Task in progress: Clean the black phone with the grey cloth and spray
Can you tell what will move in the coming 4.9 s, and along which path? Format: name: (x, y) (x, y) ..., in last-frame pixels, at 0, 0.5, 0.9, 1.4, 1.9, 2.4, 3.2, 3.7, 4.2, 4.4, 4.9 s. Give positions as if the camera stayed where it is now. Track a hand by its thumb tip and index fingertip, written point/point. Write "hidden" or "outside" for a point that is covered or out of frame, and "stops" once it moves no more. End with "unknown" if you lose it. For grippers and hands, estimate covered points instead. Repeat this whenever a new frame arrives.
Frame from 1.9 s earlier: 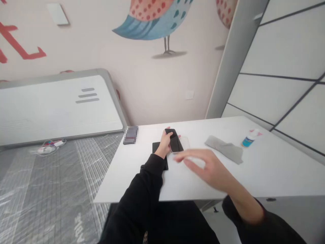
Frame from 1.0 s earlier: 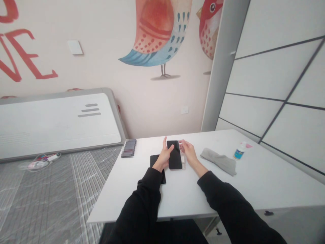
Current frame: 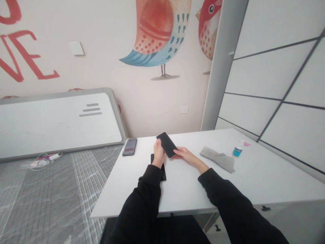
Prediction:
black phone with light rim: (167, 145) (167, 145) (168, 143) (173, 152) (173, 158) (166, 166) stops
grey cloth: (218, 159) (218, 159) (218, 159) (218, 159) (218, 159) (218, 159) (182, 153) (174, 167) (174, 171) (175, 162) (174, 169)
left hand: (161, 138)/(164, 141) (165, 139)/(162, 138) (165, 138)/(163, 138) (170, 143)/(169, 143) (165, 142)/(164, 141) (159, 149)/(161, 149) (175, 182)/(167, 151) (176, 182)/(168, 149) stops
right hand: (172, 150)/(170, 151) (174, 147)/(171, 148) (172, 155)/(174, 147) (176, 145)/(177, 147) (174, 152)/(174, 150) (174, 158)/(178, 163) (185, 150)/(181, 149) (174, 179)/(166, 174) (180, 194)/(169, 177) (176, 173)/(168, 164) (180, 186)/(169, 173)

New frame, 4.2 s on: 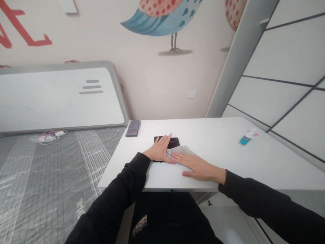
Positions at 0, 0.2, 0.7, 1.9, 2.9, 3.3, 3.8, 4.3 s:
grey cloth: (179, 152) (179, 145) (179, 151) (180, 153) (174, 148) (177, 142) (178, 158) (187, 162)
left hand: (177, 163)/(172, 134) (176, 165)/(173, 135) (176, 165)/(173, 135) (174, 166)/(173, 135) (173, 165)/(170, 135) (172, 165)/(170, 135) (167, 167)/(167, 137) (177, 162)/(171, 155)
right hand: (181, 174)/(171, 158) (178, 155)/(171, 146) (182, 167)/(172, 154) (187, 170)/(175, 156) (169, 169)/(162, 150) (173, 153)/(167, 142) (180, 167)/(171, 164) (186, 153)/(186, 153)

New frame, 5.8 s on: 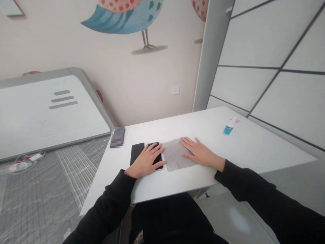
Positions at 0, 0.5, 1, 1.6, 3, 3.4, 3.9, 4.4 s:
small blue and white spray bottle: (229, 127) (230, 127) (210, 143) (191, 145) (213, 124) (216, 126) stops
left hand: (166, 163)/(165, 150) (157, 161)/(158, 149) unknown
right hand: (182, 155)/(178, 142) (228, 124)/(242, 114) (208, 137)/(199, 128) (187, 148)/(179, 140) (207, 125)/(210, 118) (215, 123)/(222, 115) (183, 154)/(178, 151) (183, 154)/(177, 145)

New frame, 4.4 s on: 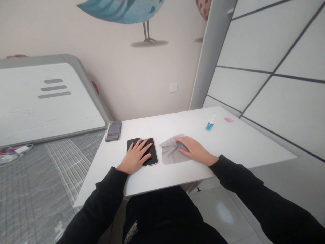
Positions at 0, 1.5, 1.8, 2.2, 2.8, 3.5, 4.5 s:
all-black phone: (133, 150) (133, 150) (135, 152) (129, 152) (172, 162) (179, 161) (175, 167)
grey cloth: (175, 150) (179, 146) (177, 147) (180, 150) (179, 139) (173, 167) (174, 160)
left hand: (150, 154)/(152, 144) (160, 135)/(161, 131) (141, 160)/(135, 148) (129, 159)/(121, 146) (167, 172)/(166, 148) (166, 171)/(164, 152) (168, 179)/(160, 152)
right hand: (178, 149)/(173, 141) (177, 140)/(174, 142) (179, 140)/(176, 141) (183, 138)/(179, 142) (177, 148)/(171, 138) (170, 208)/(164, 167) (171, 180)/(167, 158)

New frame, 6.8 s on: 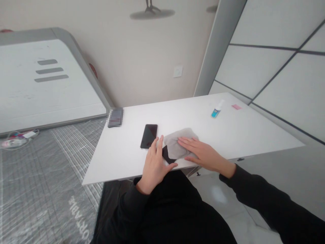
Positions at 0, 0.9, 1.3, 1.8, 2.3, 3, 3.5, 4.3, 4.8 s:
grey cloth: (180, 143) (175, 151) (175, 146) (178, 142) (175, 146) (175, 146) (175, 149) (176, 141) (174, 148)
right hand: (182, 159)/(175, 142) (178, 191)/(167, 157) (172, 182)/(164, 149) (175, 151)/(172, 138) (172, 158)/(166, 143) (174, 157)/(165, 144) (174, 161)/(166, 148) (172, 157)/(169, 141) (171, 162)/(166, 145)

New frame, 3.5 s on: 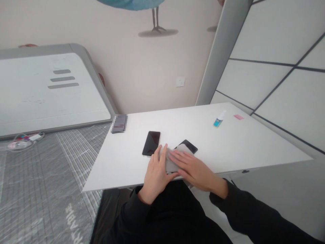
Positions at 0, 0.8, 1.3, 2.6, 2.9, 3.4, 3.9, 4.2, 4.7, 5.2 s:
grey cloth: (177, 158) (179, 150) (176, 157) (179, 154) (178, 158) (179, 161) (179, 150) (179, 149) (177, 156) (177, 162)
right hand: (176, 171)/(168, 157) (175, 167)/(171, 150) (173, 172)/(169, 153) (174, 171)/(171, 149) (174, 181)/(168, 155) (181, 189)/(172, 158) (176, 173)/(172, 151) (176, 173)/(172, 150) (175, 177)/(170, 152) (178, 194)/(169, 157)

